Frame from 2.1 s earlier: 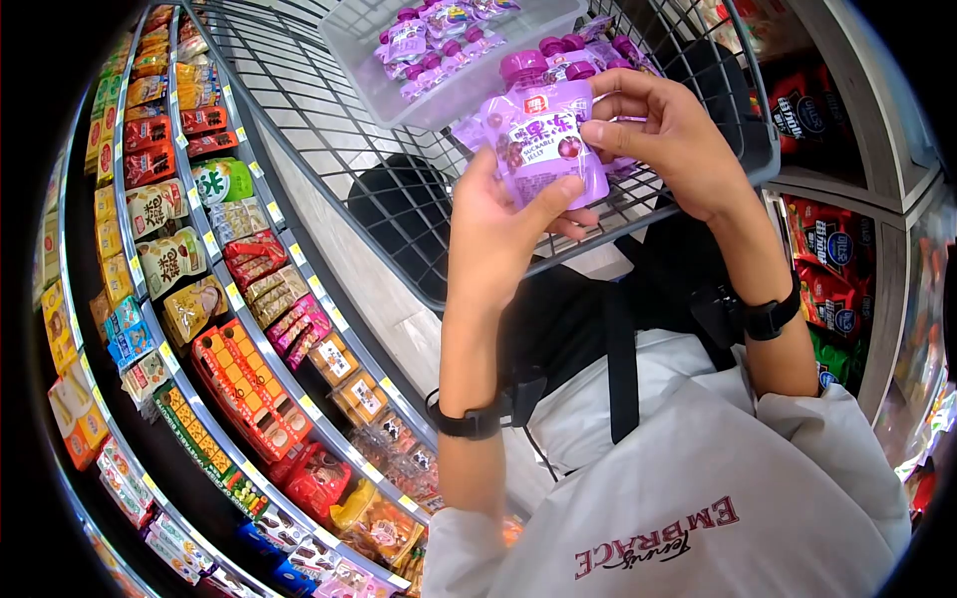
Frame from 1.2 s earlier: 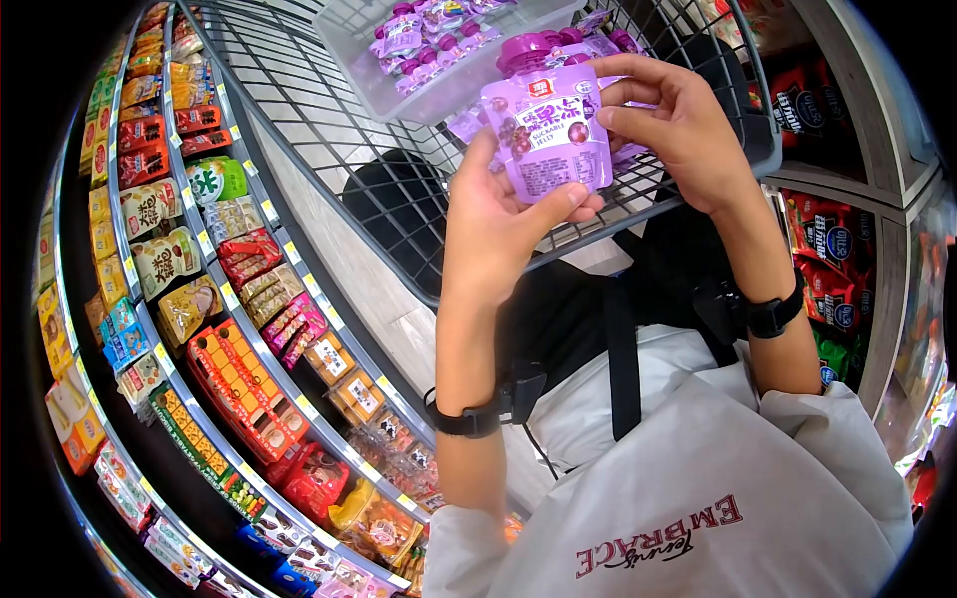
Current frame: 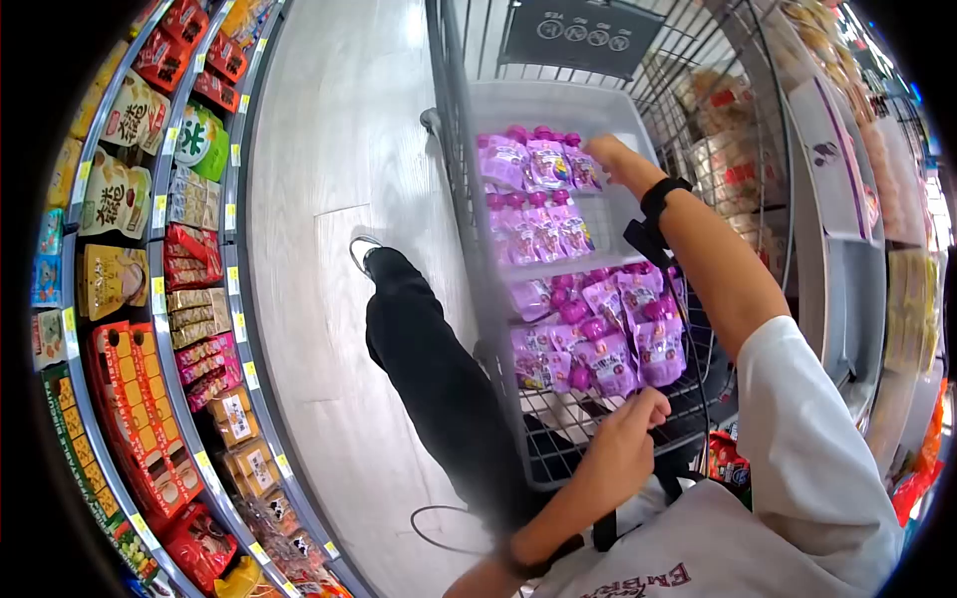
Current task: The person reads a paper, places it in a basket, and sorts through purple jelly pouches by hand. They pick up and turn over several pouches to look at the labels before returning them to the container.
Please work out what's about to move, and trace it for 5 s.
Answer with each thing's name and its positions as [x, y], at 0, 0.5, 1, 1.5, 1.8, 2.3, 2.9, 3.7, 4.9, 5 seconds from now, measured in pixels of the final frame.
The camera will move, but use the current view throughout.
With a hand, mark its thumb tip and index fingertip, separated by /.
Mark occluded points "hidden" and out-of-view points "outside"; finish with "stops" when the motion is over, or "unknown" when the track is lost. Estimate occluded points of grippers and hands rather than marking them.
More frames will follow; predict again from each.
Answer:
purple jelly pouch: [585, 167] [562, 166] [547, 163] [532, 158] [523, 153] [515, 164] [600, 145] [697, 350] [703, 380] [708, 382]
purple jelly pouch: [547, 161] [547, 161] [518, 163] [511, 163] [509, 163] [505, 172] [572, 160] [675, 397] [656, 392] [659, 393]
purple jelly pouch: [505, 160] [505, 160] [505, 160] hidden hidden hidden [542, 148] [644, 387] [629, 380] [637, 382]
left hand: [635, 431]/[663, 406] [633, 428]/[657, 401] [636, 426]/[656, 402] [639, 424]/[654, 401] [639, 422]/[654, 401] [643, 420]/[653, 399] [628, 402]/[622, 373] [683, 393]/[635, 328] [642, 384]/[630, 353] [646, 385]/[634, 353]
right hand: [567, 142]/[584, 143] [543, 153]/[549, 158] [517, 136]/[531, 150] [509, 145]/[523, 156] [500, 141]/[512, 151] [484, 152]/[505, 140] [576, 129]/[570, 112] [703, 345]/[681, 322] [735, 347]/[710, 332] [738, 350]/[715, 338]

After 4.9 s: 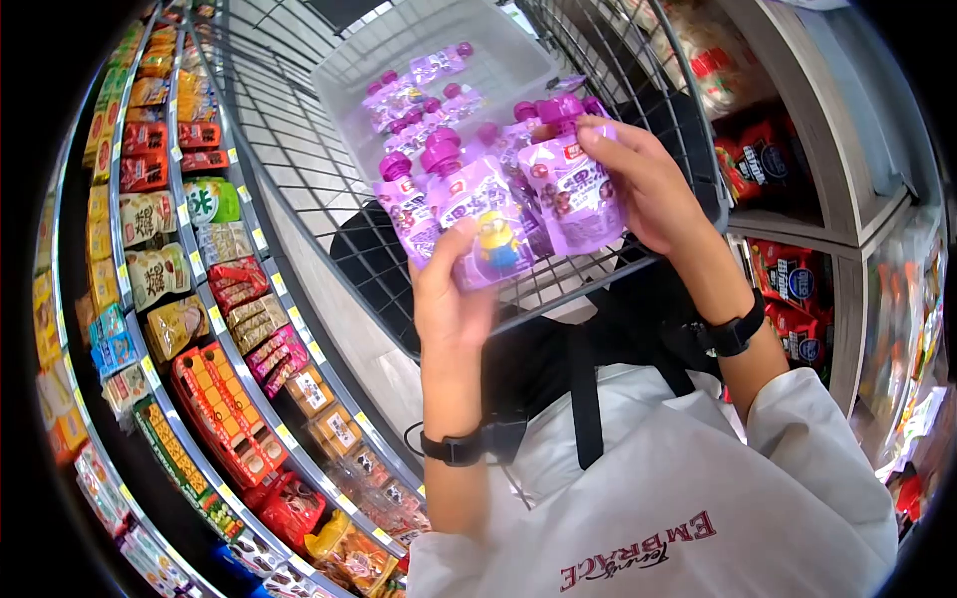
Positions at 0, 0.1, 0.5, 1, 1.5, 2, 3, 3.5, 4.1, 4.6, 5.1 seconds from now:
purple jelly pouch: [571, 187] [577, 188] [584, 170] [586, 168] [587, 170] [588, 171] [577, 200] [589, 191] [607, 175] [615, 178] [572, 187]
purple jelly pouch: [481, 218] [479, 218] [477, 220] [480, 221] [481, 220] [483, 221] [513, 187] [510, 186] [509, 187] [481, 192] [518, 184]
purple jelly pouch: [410, 214] [411, 213] [412, 211] [411, 211] [410, 212] [410, 212] [472, 192] [444, 203] [414, 210] [399, 216] [433, 205]
left hand: [460, 216]/[459, 190] [461, 215]/[462, 189] [464, 218]/[464, 189] [467, 219]/[463, 187] [464, 218]/[463, 188] [468, 218]/[464, 189] [522, 214]/[472, 172] [502, 223]/[457, 177] [472, 226]/[450, 186] [458, 230]/[446, 188] [491, 229]/[429, 178]
right hand: [583, 127]/[554, 127] [591, 128]/[561, 130] [589, 141]/[575, 113] [591, 138]/[580, 109] unknown

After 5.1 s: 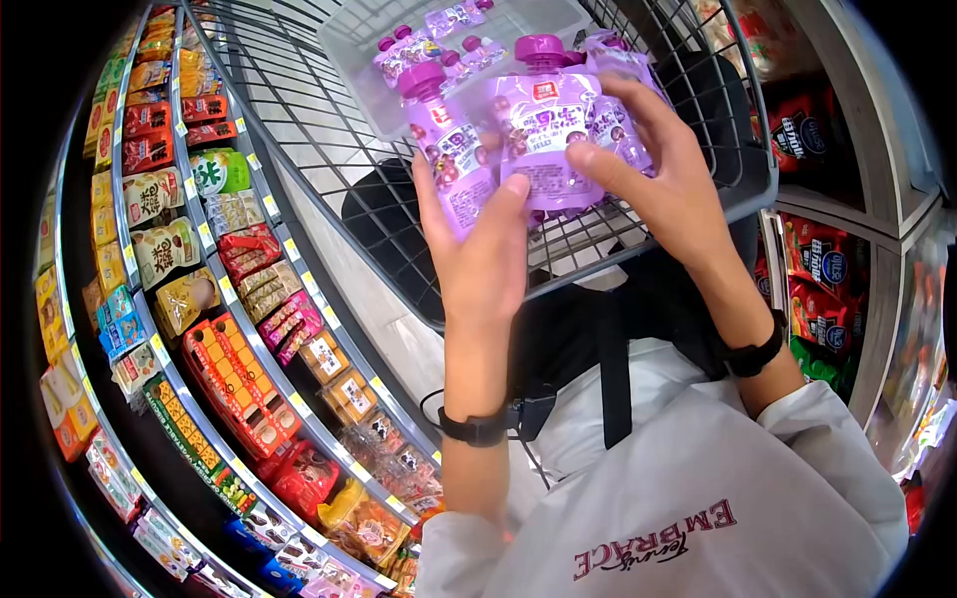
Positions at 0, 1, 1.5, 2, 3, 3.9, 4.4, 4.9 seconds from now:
purple jelly pouch: [547, 136] [582, 128] [598, 164] [602, 161] [615, 134] stops
purple jelly pouch: [452, 158] [445, 160] [459, 159] [470, 161] [568, 180] stops
purple jelly pouch: hidden hidden hidden hidden [442, 58] [466, 57] [460, 84] [446, 90]
left hand: [520, 182]/[448, 125] [516, 188]/[463, 124] [340, 223]/[468, 117] [342, 230]/[470, 121] [541, 213]/[493, 165] [541, 233]/[515, 182] [545, 232]/[519, 184] [546, 233]/[524, 186]
right hand: [571, 152]/[589, 86] [615, 128]/[616, 80] [606, 149]/[592, 103] [608, 153]/[587, 102] [493, 13]/outside [433, 68]/[432, 50] [409, 95]/[433, 76] [392, 106]/[409, 84]

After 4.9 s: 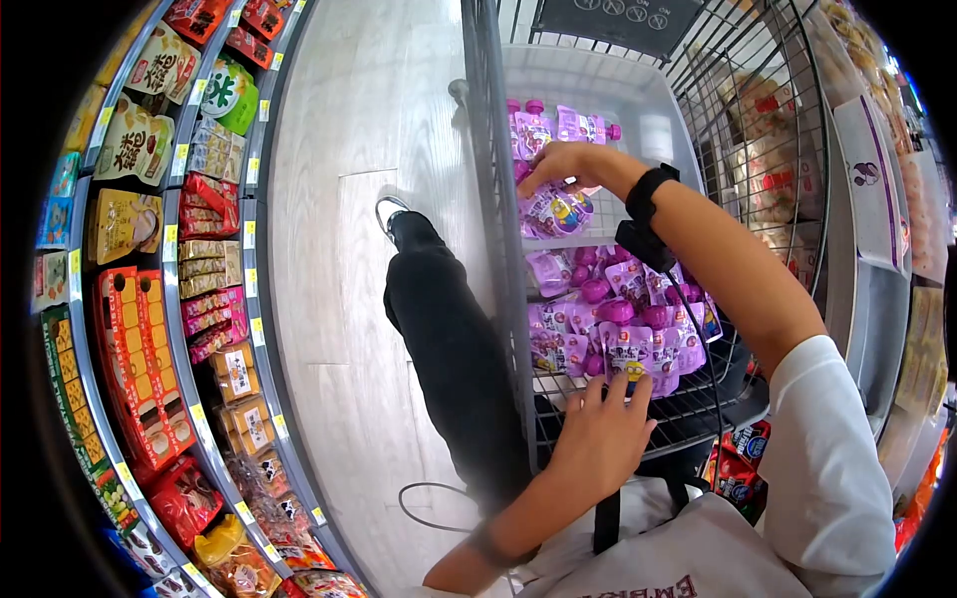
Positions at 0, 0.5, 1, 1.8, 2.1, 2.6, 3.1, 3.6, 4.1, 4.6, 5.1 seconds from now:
purple jelly pouch: [561, 209] [561, 212] [598, 172] [746, 470] [740, 385] [745, 325] [750, 351] [783, 353] [782, 353] [760, 380] hidden
purple jelly pouch: hidden hidden [569, 151] [693, 453] [714, 383] [715, 357] [717, 352] [698, 339] [707, 341] [726, 355] [744, 369]
stacked pair of purple jelly pouches: hidden hidden [541, 143] [669, 466] [695, 394] [700, 357] [694, 355] [668, 346] [676, 344] [693, 356] [707, 378]
left hand: [650, 421]/[643, 375] [648, 422]/[640, 377] [646, 408]/[647, 372] [605, 410]/[631, 357] [680, 398]/[681, 336] [722, 357]/[699, 306] [693, 394]/[694, 343] [672, 370]/[660, 325] [684, 373]/[661, 320] [697, 396]/[682, 322] [700, 417]/[701, 341]
right hand: [519, 198]/[523, 173] [527, 208]/[506, 171] [577, 159]/[568, 116] [759, 488]/[762, 456] [767, 395]/[756, 294] [754, 350]/[741, 311] [773, 360]/[764, 323] [783, 395]/[793, 328] [784, 390]/[795, 325] [769, 387]/[803, 356] [749, 390]/[748, 349]

